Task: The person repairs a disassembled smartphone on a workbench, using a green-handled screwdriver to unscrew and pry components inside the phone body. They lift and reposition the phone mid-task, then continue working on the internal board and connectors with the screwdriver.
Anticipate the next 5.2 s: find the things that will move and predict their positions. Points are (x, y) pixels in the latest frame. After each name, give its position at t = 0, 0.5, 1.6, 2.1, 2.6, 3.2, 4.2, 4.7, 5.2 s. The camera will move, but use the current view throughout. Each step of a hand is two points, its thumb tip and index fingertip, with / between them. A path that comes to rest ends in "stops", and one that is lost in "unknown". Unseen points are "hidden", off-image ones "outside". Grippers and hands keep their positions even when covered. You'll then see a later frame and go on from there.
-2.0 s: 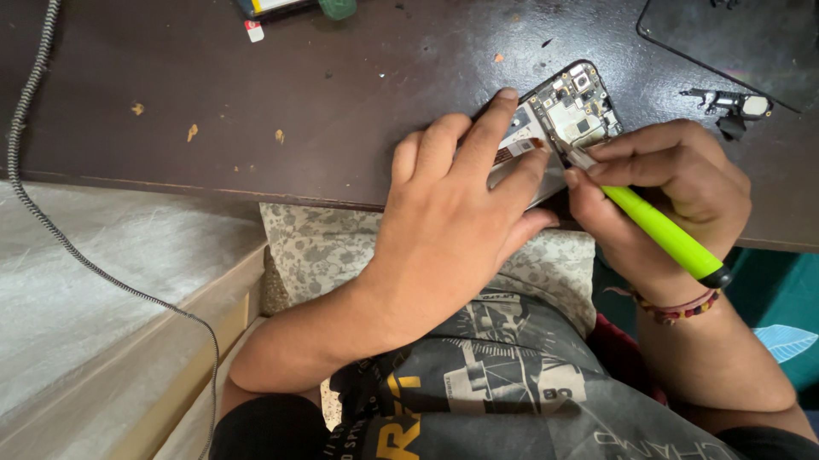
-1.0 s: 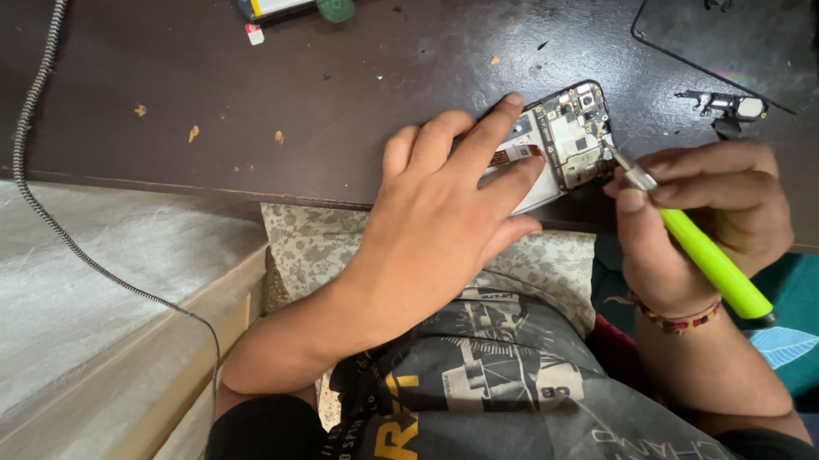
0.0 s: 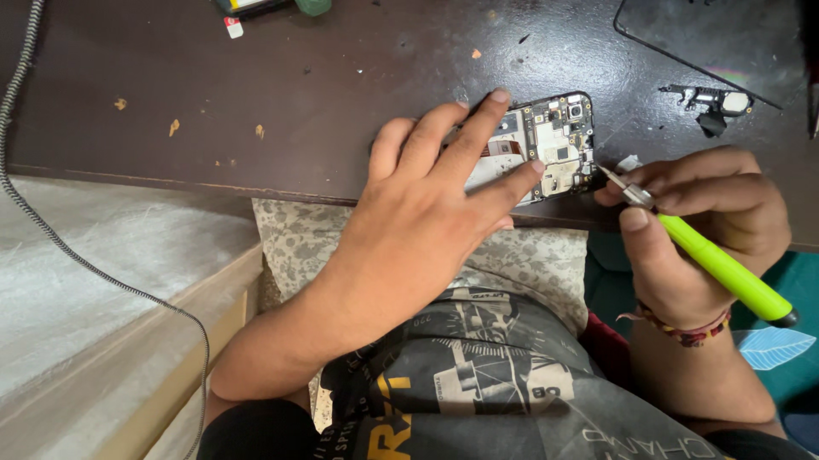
green-handled screwdriver: (700, 248) (669, 248) (652, 246) (649, 248) (650, 251) (646, 248) (642, 238) stops
left hand: (510, 228)/(534, 168) (483, 212)/(539, 181) stops
right hand: (634, 206)/(672, 201) (595, 206)/(628, 206) (580, 204)/(610, 206) (580, 205)/(613, 208) (578, 205)/(611, 210) (576, 206)/(610, 210) (572, 196)/(606, 199) stops

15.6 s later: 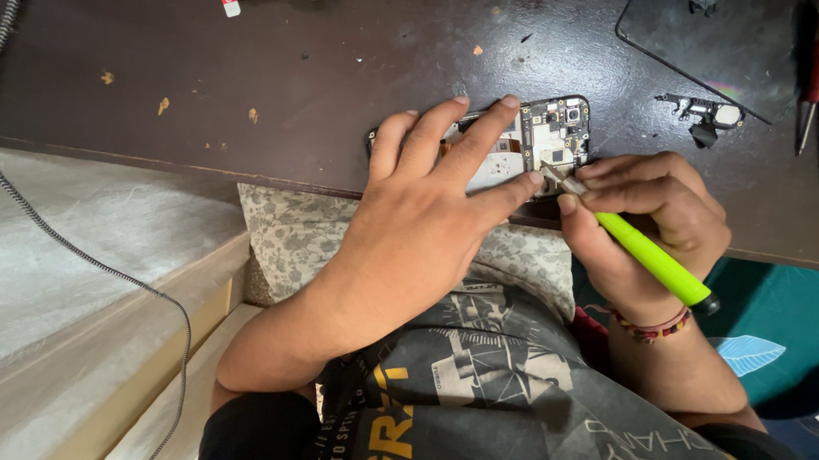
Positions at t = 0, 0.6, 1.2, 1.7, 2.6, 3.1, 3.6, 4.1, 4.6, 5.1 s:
green-handled screwdriver: (628, 236) (626, 235) (659, 234) (654, 230) (649, 233) (642, 234) stops
left hand: (482, 211)/(532, 182) (481, 210)/(532, 183) (475, 210)/(531, 182) (478, 209)/(537, 165) stops
right hand: (563, 195)/(594, 196) (563, 193)/(590, 194) (587, 192)/(617, 192) (584, 198)/(613, 194) (578, 196)/(610, 195) (576, 192)/(604, 195) stops

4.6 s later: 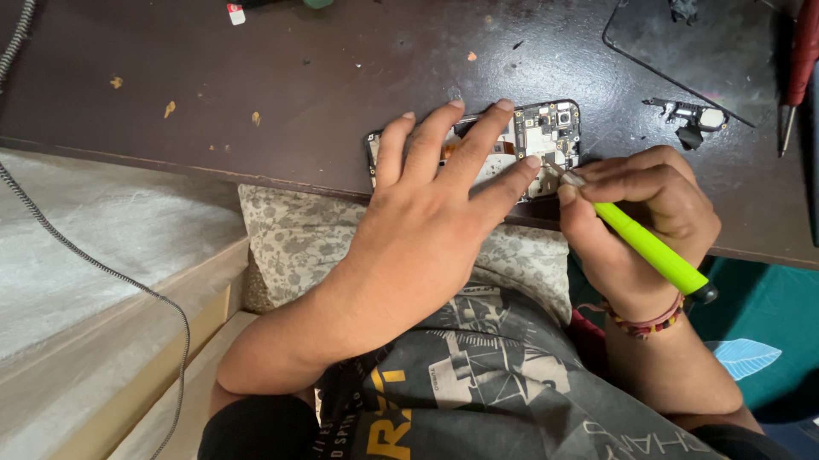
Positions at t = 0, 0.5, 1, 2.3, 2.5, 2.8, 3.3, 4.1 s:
green-handled screwdriver: (631, 231) (632, 233) (638, 229) (639, 229) (634, 228) (637, 228) (647, 224) (645, 236)
left hand: (476, 209)/(529, 162) (476, 210)/(530, 163) (477, 207)/(531, 159) (497, 208)/(519, 179) unknown
right hand: (567, 188)/(596, 192) (568, 192)/(596, 193) (573, 191)/(601, 193) (566, 197)/(595, 192) (566, 200)/(593, 193) (566, 201)/(593, 193) (575, 201)/(601, 191) (570, 219)/(595, 210)

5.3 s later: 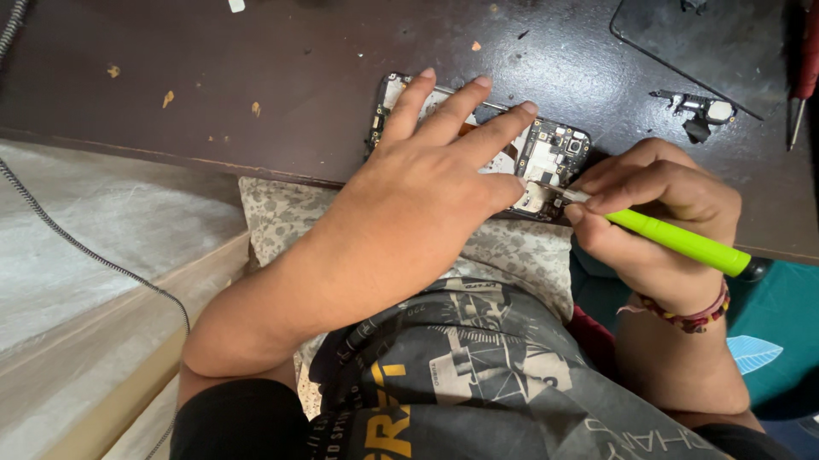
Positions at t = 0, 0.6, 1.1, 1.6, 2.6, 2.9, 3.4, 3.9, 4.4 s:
green-handled screwdriver: (650, 227) (639, 227) (644, 227) (646, 228) (640, 229) (642, 229) (639, 227) (638, 227) (673, 220)
left hand: (471, 201)/(502, 198) (473, 202)/(505, 198) (472, 201)/(503, 198) (472, 203)/(505, 199) (467, 203)/(503, 200) (465, 205)/(503, 199) (466, 201)/(508, 196) (463, 203)/(512, 195) (461, 195)/(536, 164)
right hand: (577, 218)/(596, 204) (567, 216)/(588, 202) (572, 218)/(592, 204) (572, 218)/(594, 204) (568, 215)/(589, 200) (567, 214)/(588, 200) (566, 212)/(585, 200) (566, 210)/(588, 199) (596, 193)/(624, 187)

